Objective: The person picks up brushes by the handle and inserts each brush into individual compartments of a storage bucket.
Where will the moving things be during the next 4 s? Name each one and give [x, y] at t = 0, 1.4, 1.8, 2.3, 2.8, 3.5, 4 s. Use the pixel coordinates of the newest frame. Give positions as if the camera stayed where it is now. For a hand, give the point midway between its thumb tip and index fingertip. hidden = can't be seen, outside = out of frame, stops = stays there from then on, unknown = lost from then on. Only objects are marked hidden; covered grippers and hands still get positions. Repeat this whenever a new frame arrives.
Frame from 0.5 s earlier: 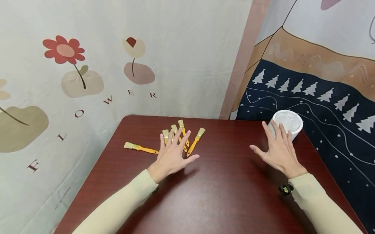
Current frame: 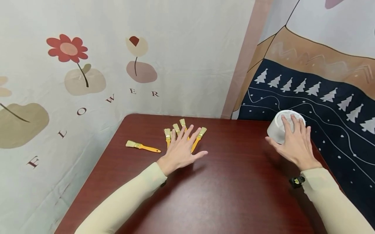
white round compartment bucket: [285, 127] [284, 128] [283, 128] [279, 130] [275, 133] [268, 135] [263, 137]
left hand: [199, 140] [216, 132] [219, 131] [224, 131] [229, 129] [239, 130] [247, 132]
right hand: [271, 126] [287, 121] [286, 122] [281, 124] [276, 127] [269, 130] [263, 132]

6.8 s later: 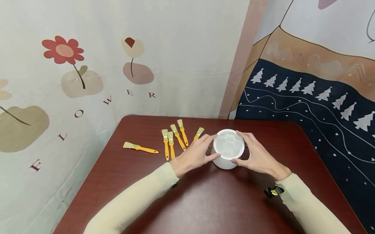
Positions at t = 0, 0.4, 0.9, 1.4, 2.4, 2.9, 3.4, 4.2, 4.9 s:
white round compartment bucket: [227, 149] [222, 151] [219, 153] stops
yellow-handled paint brush: [195, 140] [195, 140] [195, 140] [195, 140] [195, 140] [195, 140] [195, 140] [198, 136] [199, 130]
left hand: [214, 146] [208, 148] [204, 150] [205, 150] [192, 134] [192, 137] [193, 137] [197, 133] [197, 128]
right hand: [229, 146] [224, 148] [220, 150] stops

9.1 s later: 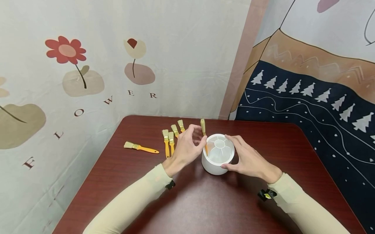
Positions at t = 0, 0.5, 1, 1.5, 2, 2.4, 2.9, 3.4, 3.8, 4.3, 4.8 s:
left hand: [200, 134] [199, 137] [200, 139] [200, 141] [199, 143] [199, 144] [197, 143] [191, 142] [185, 143] [176, 144] [164, 143]

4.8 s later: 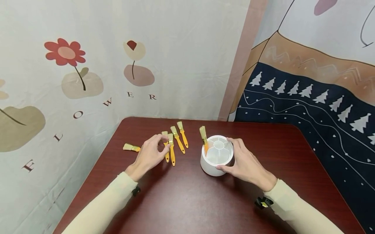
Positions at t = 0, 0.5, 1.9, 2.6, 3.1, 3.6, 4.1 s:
yellow-handled paint brush: [138, 150] [138, 150] [141, 150] [142, 151] [141, 150] [145, 148] [149, 144]
left hand: [164, 144] [150, 143] [133, 151] [133, 151] [133, 150] [136, 149] [139, 145]

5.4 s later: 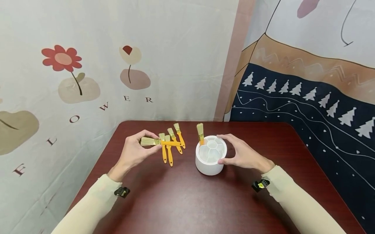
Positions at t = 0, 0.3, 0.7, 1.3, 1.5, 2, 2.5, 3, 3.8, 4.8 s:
yellow-handled paint brush: [161, 142] [166, 143] [171, 143] [179, 144] [182, 144] [186, 145] [189, 146] [192, 146] [195, 147] [196, 146]
left hand: [154, 143] [158, 142] [164, 144] [173, 143] [175, 143] [180, 144] [183, 144] [187, 145] [191, 147] [191, 148]

